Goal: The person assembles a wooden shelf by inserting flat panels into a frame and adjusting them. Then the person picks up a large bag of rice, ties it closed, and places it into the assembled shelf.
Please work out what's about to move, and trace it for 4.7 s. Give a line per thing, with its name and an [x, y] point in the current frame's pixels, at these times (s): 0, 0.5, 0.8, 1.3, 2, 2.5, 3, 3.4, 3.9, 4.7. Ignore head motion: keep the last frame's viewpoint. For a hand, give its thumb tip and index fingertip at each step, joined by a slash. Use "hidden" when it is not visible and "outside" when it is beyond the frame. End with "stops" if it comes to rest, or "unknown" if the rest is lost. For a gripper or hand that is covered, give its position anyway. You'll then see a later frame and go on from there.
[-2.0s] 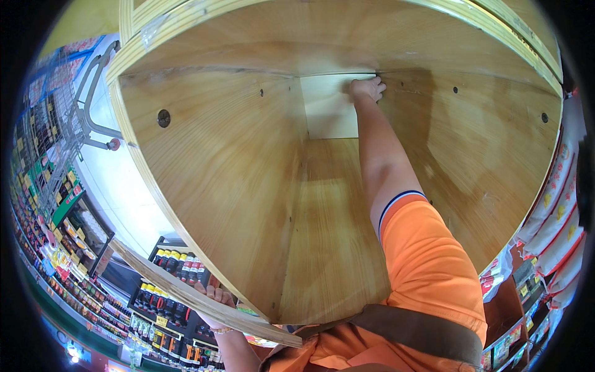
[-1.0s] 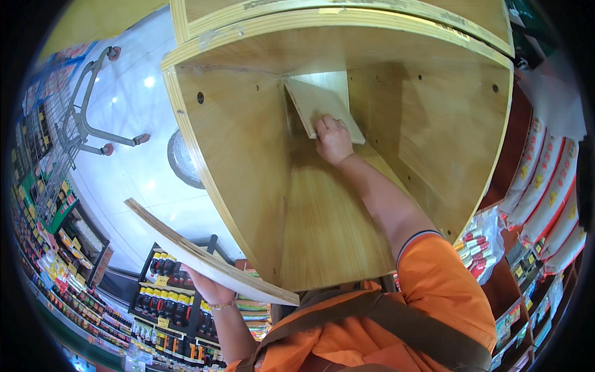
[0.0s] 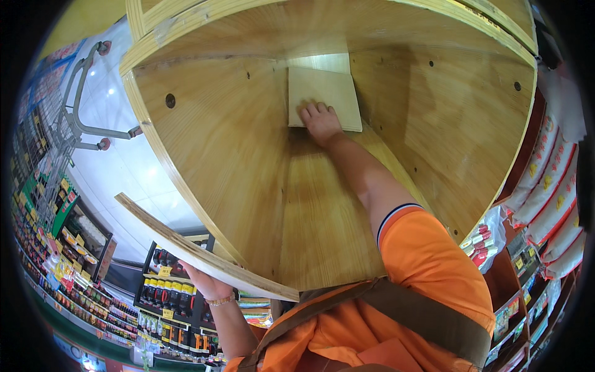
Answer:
larger light wooden panel: [200, 258] [197, 262] [203, 258] [199, 264] [196, 268] [196, 270] [198, 272] [205, 267] stops
left hand: [179, 262]/[194, 246] [179, 260]/[193, 252] [181, 262]/[195, 244] [179, 263]/[196, 260] [185, 261]/[198, 264] [187, 262]/[199, 263] [192, 262]/[202, 263] stops
right hand: [310, 123]/[306, 112] [352, 105]/[358, 110] [363, 98]/[363, 106] [362, 90]/[363, 98] [351, 92]/[359, 93] [342, 103]/[358, 93] [355, 86]/[363, 94] [368, 87]/[363, 98] [350, 88]/[368, 85] [311, 110]/[299, 88]

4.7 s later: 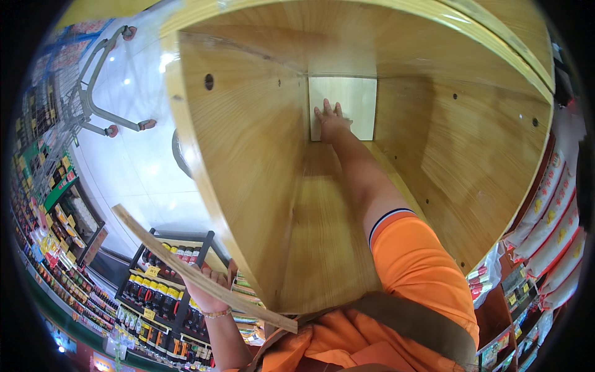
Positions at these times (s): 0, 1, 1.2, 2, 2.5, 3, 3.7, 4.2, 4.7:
small light wooden panel: [343, 108] [384, 252] [395, 364] stops
larger light wooden panel: [195, 278] [378, 324] [414, 308] [433, 280] [436, 309] [445, 299] [430, 262] [437, 242] [428, 215]
left hand: [183, 271]/[195, 270] [252, 359]/[253, 320] outside/[345, 370] [303, 354]/[287, 307] [327, 335]/[324, 314] [328, 310]/[325, 286] [310, 298]/[298, 286] [342, 285]/[341, 259] [345, 250]/[339, 220]
right hand: [327, 131]/[318, 107] [486, 221]/[437, 183] [501, 221]/[452, 181] [504, 313]/[537, 245] [500, 317]/[545, 258] [503, 323]/[543, 291] [500, 267]/[522, 222] [502, 238]/[506, 207] [496, 206]/[489, 191]

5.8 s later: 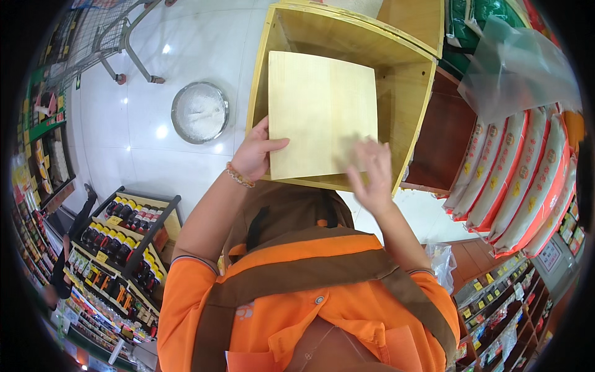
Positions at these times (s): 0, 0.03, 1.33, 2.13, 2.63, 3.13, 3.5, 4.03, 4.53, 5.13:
larger light wooden panel: [323, 115] [322, 115] [320, 98] [318, 100] [321, 99] [318, 97] [317, 101] [321, 100] [321, 97] [317, 93]
left hand: [291, 138]/[291, 114] [288, 140]/[289, 115] [269, 105]/[248, 80] [264, 110]/[244, 87] stops
right hand: [350, 167]/[357, 144] [357, 160]/[367, 138] [342, 119]/[354, 103] [339, 108]/[346, 116] [357, 108]/[352, 118] [330, 124]/[347, 116] [330, 115]/[346, 118] [350, 110]/[347, 120] [352, 109]/[356, 114] [339, 92]/[354, 80]

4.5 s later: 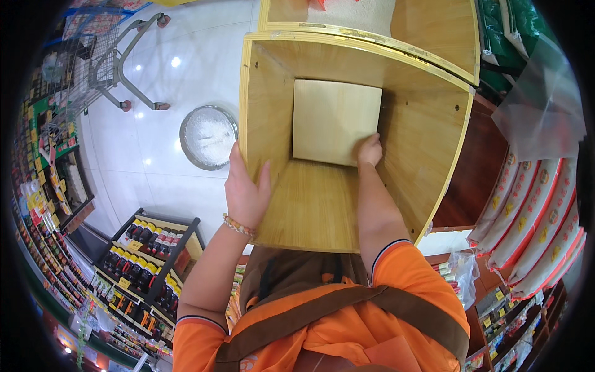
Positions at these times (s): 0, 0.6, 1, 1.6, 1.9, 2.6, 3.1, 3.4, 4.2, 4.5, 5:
left hand: [265, 165]/[237, 140] [265, 165]/[237, 141] [262, 169]/[236, 144] [264, 171]/[237, 145] [264, 171]/[238, 144] [265, 172]/[238, 145] [266, 171]/[238, 144] [265, 172]/[237, 145] [265, 174]/[237, 147] [262, 162]/[239, 137] [259, 147]/[238, 123]
right hand: [371, 135]/[376, 139] [355, 115]/[372, 99] [352, 99]/[360, 94] [355, 91]/[361, 100] [358, 90]/[364, 101] [358, 91]/[365, 102] [354, 105]/[362, 93] [341, 130]/[350, 113] [327, 146]/[325, 112] [323, 145]/[324, 116] [400, 209]/[413, 187]

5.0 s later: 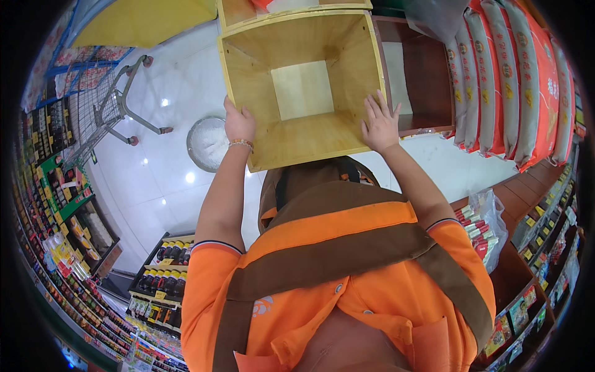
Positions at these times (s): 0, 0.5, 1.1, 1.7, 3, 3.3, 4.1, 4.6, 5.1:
open wooden bin frame: [303, 91] [303, 91] [303, 91] [303, 91] [303, 91] [303, 91] [303, 91] [314, 90] [300, 136]
left hand: [245, 108]/[227, 97] [246, 104]/[231, 95] [238, 256]/[245, 259] [177, 261]/[177, 234] [182, 203]/[187, 205] [104, 275]/[111, 274] [62, 323]/[64, 317] [195, 73]/[202, 82] [234, 105]/[242, 99]
right hand: [367, 123]/[368, 101] [369, 120]/[369, 103] [272, 117]/[283, 92] [191, 274]/[179, 270] [267, 137]/[278, 117] [269, 161]/[278, 142] [327, 136]/[353, 133] [319, 153]/[331, 150] [306, 203]/[318, 200]

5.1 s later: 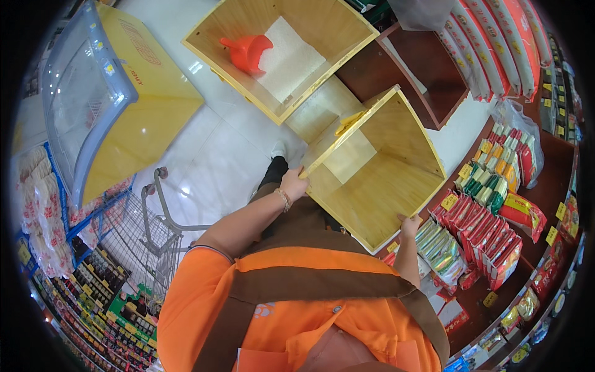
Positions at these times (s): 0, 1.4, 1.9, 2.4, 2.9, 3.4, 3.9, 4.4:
open wooden bin frame: [372, 169] [375, 157] [373, 135] [375, 126] [379, 131] [376, 132] [359, 124] [359, 124]
left hand: [307, 178]/[306, 168] [292, 165]/[292, 161] [279, 136]/[273, 134] [286, 130]/[276, 127] [294, 127]/[291, 132] [296, 130]/[296, 142] [310, 126]/[306, 137] [149, 184]/[157, 184]
right hand: [399, 214]/[405, 207] [399, 202]/[402, 198] [403, 176]/[404, 174] [401, 164]/[403, 162] [401, 159]/[405, 162] [402, 161]/[406, 159] [413, 144]/[418, 149] [391, 107]/[409, 96]

